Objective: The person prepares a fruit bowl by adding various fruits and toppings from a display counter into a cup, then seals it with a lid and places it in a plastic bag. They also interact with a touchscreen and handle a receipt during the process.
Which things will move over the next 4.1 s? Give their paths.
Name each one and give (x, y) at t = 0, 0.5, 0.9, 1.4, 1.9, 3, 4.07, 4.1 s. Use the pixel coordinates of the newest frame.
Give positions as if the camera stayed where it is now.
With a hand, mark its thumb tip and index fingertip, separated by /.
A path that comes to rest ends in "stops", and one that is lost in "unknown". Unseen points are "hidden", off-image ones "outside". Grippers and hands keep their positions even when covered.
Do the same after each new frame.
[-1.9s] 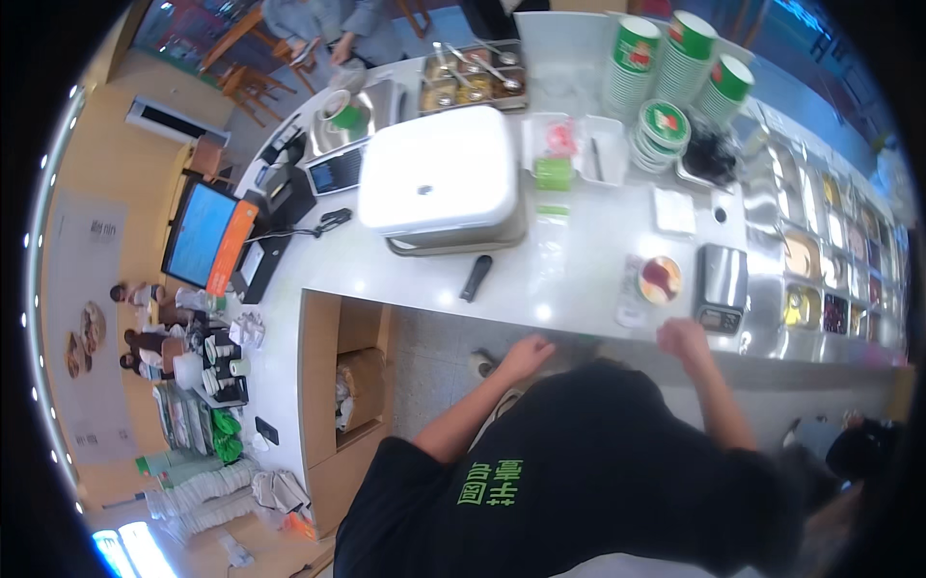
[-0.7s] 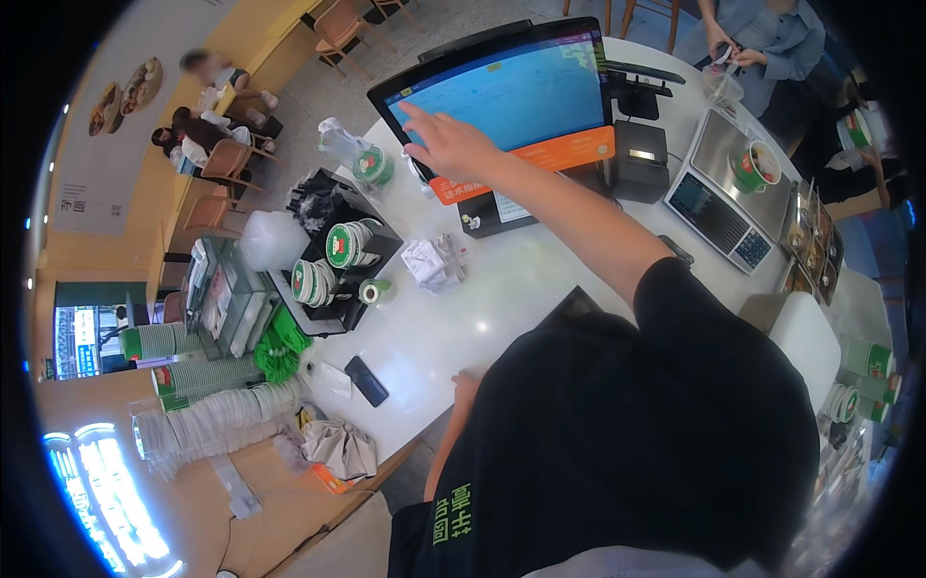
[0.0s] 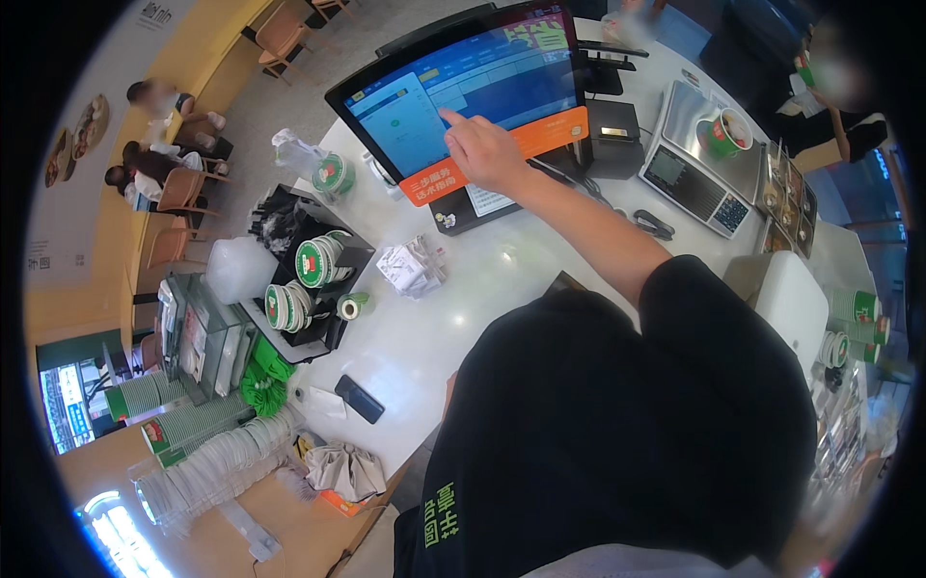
green paper cup of fruit: (726, 133) (726, 133) (726, 133) (726, 133) (726, 133) (724, 180) (670, 276) (670, 276)
left hand: (474, 378)/(458, 380) (472, 378)/(457, 379) (472, 377)/(459, 379) (468, 373)/(456, 373) (513, 317)/(505, 319) (703, 137)/(702, 166) (768, 350)/(786, 341) (769, 347)/(786, 339)
right hand: (446, 145)/(441, 117) (449, 141)/(454, 129) (501, 145)/(508, 138) (530, 148)/(536, 139) (693, 185)/(694, 182) (755, 196)/(717, 191) (785, 375)/(782, 369) (786, 378)/(783, 372)

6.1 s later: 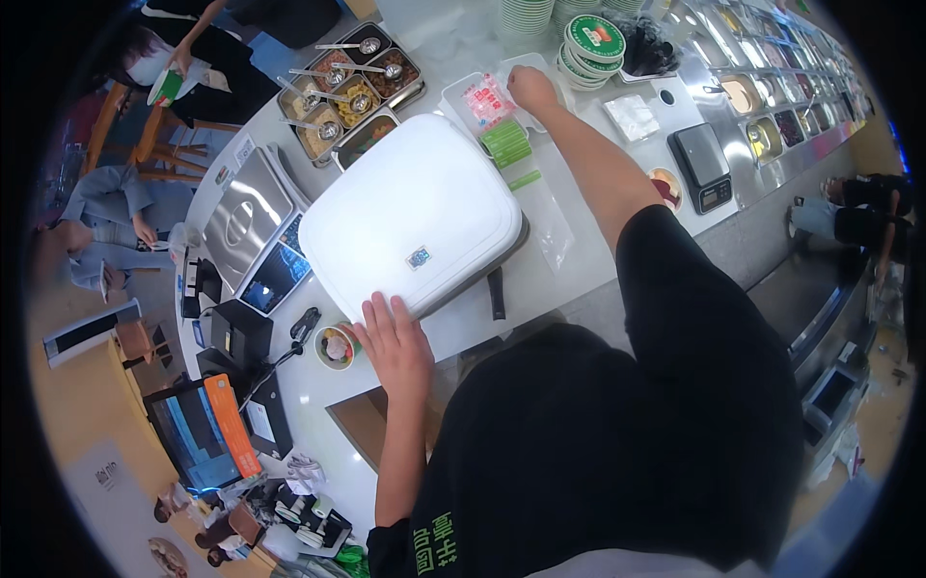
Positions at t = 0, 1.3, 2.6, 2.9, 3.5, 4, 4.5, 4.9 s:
small clear zip bag: hidden (491, 239) (401, 399) (407, 395) (413, 394) (417, 395) (428, 383) (435, 372)
left hand: (412, 323)/(396, 297) (457, 332)/(427, 275) (403, 396)/(404, 398) (407, 399)/(412, 389) (413, 391)/(413, 389) (415, 392)/(418, 389) (419, 397)/(399, 373) (423, 396)/(422, 393)
right hand: (510, 85)/(511, 79) (540, 221)/(546, 211) (417, 400)/(421, 395) (415, 404)/(421, 402) (425, 393)/(433, 386) (426, 399)/(429, 386) (450, 363)/(463, 354) (453, 353)/(466, 345)

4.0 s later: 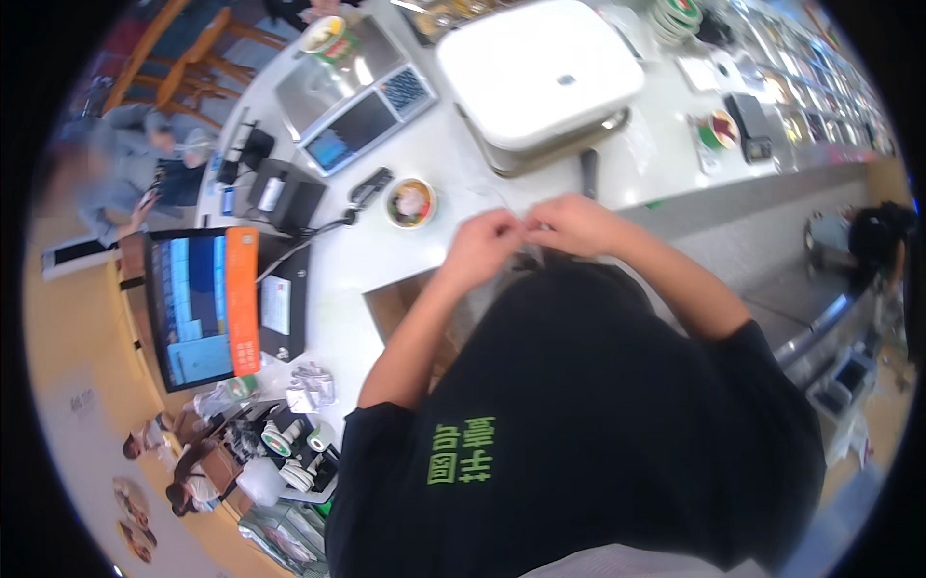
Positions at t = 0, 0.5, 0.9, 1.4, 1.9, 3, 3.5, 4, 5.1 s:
white ice box lid: (540, 72) (540, 72) (540, 72) (547, 45) outside stops
small clear zip bag: (518, 238) (530, 228) (542, 215) (534, 224) (522, 210) (489, 200) (491, 120) (547, 82) (474, 71)
metal ice scoop: hidden hidden hidden hidden (530, 105) (513, 125) (515, 87) (569, 45) (512, 95)
left hand: (517, 234)/(518, 235) (522, 239)/(508, 203) (524, 241)/(524, 236) (527, 247)/(522, 244) (519, 235)/(518, 227) (486, 228)/(481, 218) (475, 131)/(469, 126) (535, 73)/(530, 75) (444, 77)/(442, 73)
right hand: (533, 238)/(534, 230) (555, 212)/(566, 209) (564, 196)/(574, 195) (600, 81)/(583, 80) (567, 94)/(563, 99) (534, 115)/(534, 121) (547, 81)/(542, 89) (595, 37)/(594, 45) (530, 91)/(530, 92)

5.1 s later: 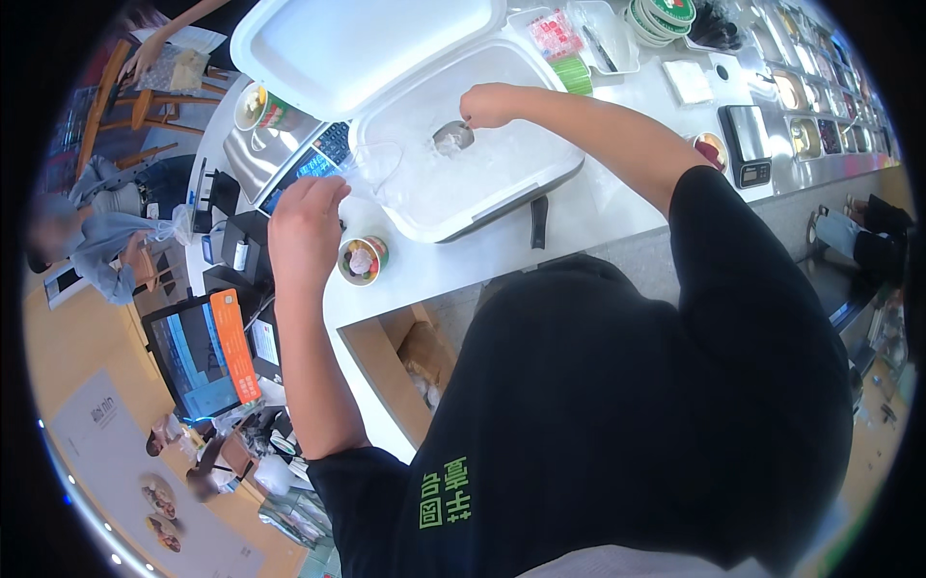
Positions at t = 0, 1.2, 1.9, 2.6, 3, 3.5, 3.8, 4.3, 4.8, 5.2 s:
white ice box lid: (365, 43) (365, 43) (365, 43) (348, 57) (440, 126) (452, 146) stops
small clear zip bag: (375, 173) (393, 166) (446, 138) (340, 223) (372, 296) (411, 279) (426, 276) (437, 263) (437, 270) (426, 288)
metal ice scoop: (453, 137) (464, 114) (457, 97) (502, 163) hidden hidden hidden hidden hidden hidden
left hand: (343, 192)/(339, 189) (360, 182)/(354, 177) (425, 145)/(429, 144) (314, 245)/(308, 240) (370, 309)/(368, 307) (419, 303)/(417, 302) (408, 301)/(407, 294) (419, 296)/(421, 284) (418, 290)/(411, 279) (419, 294)/(405, 278)
right hand: (477, 124)/(479, 123) (513, 85)/(507, 93) (484, 41)/(510, 31) (403, 35)/(417, 24) (430, 234)/(376, 224) (427, 283)/(424, 280) (450, 268)/(448, 269) (465, 259)/(467, 258) (465, 258)/(469, 257) (425, 294)/(418, 287)

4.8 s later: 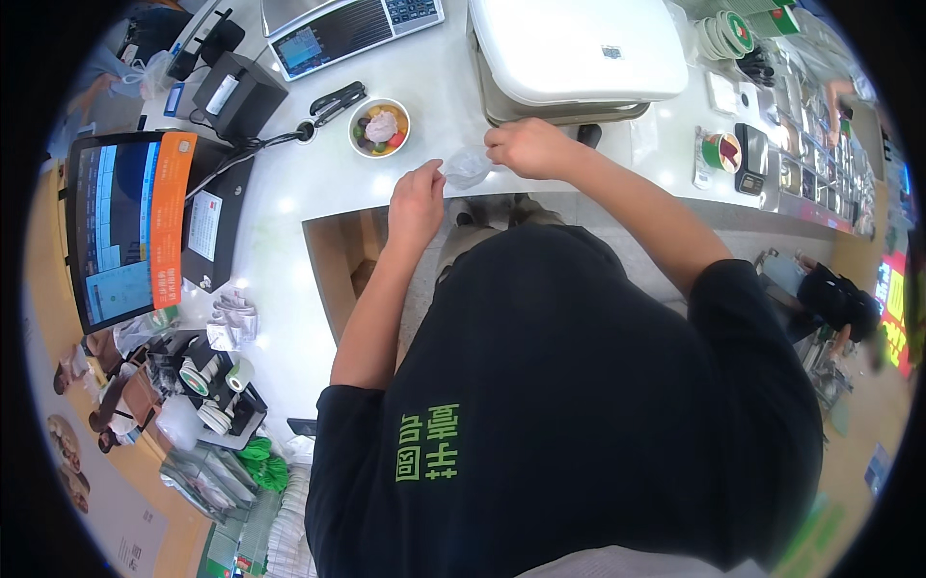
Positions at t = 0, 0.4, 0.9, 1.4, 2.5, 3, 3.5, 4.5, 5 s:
small clear zip bag: (464, 166) (447, 183) (444, 181) (465, 167) (232, 239) (236, 247) stops
round green cup lid: hidden hidden hidden hidden (191, 383) (199, 372) (290, 229) (376, 124) (393, 119)
left hand: (440, 181)/(439, 164) (438, 186)/(432, 160) (437, 185)/(432, 160) (437, 189)/(431, 170) (230, 259)/(221, 256) (217, 371)/(187, 365) (329, 248)/(282, 207) (418, 138)/(395, 104) (431, 130)/(391, 103)
right hand: (506, 159)/(510, 159) (453, 184)/(446, 174) (454, 182)/(451, 178) (503, 161)/(505, 154) (241, 202)/(239, 198) (300, 205)/(280, 190) (440, 107)/(436, 109) (416, 123)/(412, 126) (422, 116)/(415, 114)

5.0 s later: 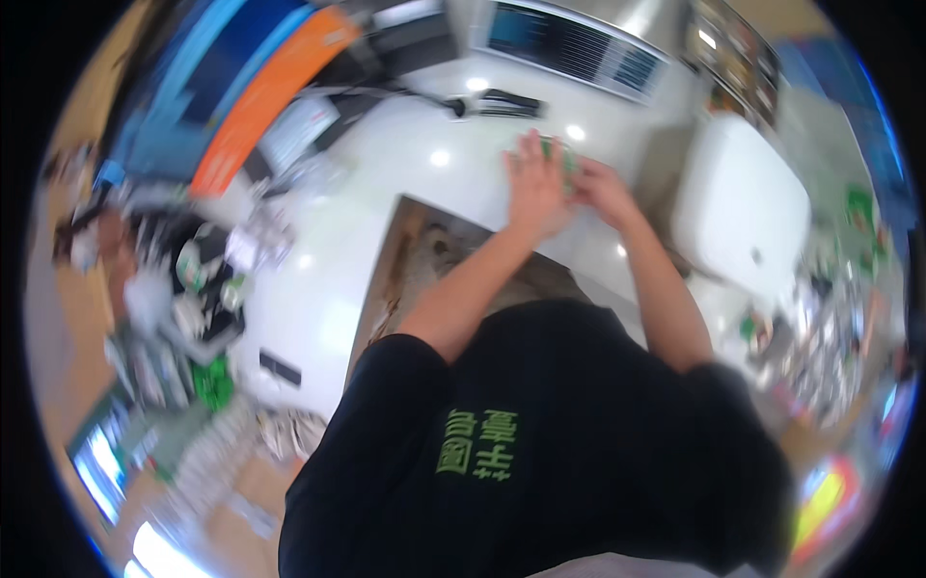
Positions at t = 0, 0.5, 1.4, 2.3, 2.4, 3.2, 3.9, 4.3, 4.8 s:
green paper cup of fruit: (557, 172) (339, 270) (294, 294) stops
round green cup lid: (554, 166) (338, 265) (292, 291) stops
clear plastic carrier bag: hidden hidden hidden (217, 386) (217, 382) (261, 360) (290, 335) (291, 327) (297, 329)
left hand: (568, 188)/(551, 141) (333, 272)/(346, 255) (190, 368)/(183, 371) (200, 394)/(201, 393) (202, 393)/(203, 391) (254, 366)/(259, 362) (281, 334)/(281, 332) (283, 328)/(277, 326) (283, 328)/(298, 326)
right hand: (569, 171)/(559, 161) (364, 236)/(356, 229) (373, 264)/(381, 250) (245, 391)/(205, 356) (240, 391)/(202, 352) (244, 336)/(253, 331) (274, 333)/(279, 331) (295, 325)/(297, 320) (296, 351)/(283, 341)

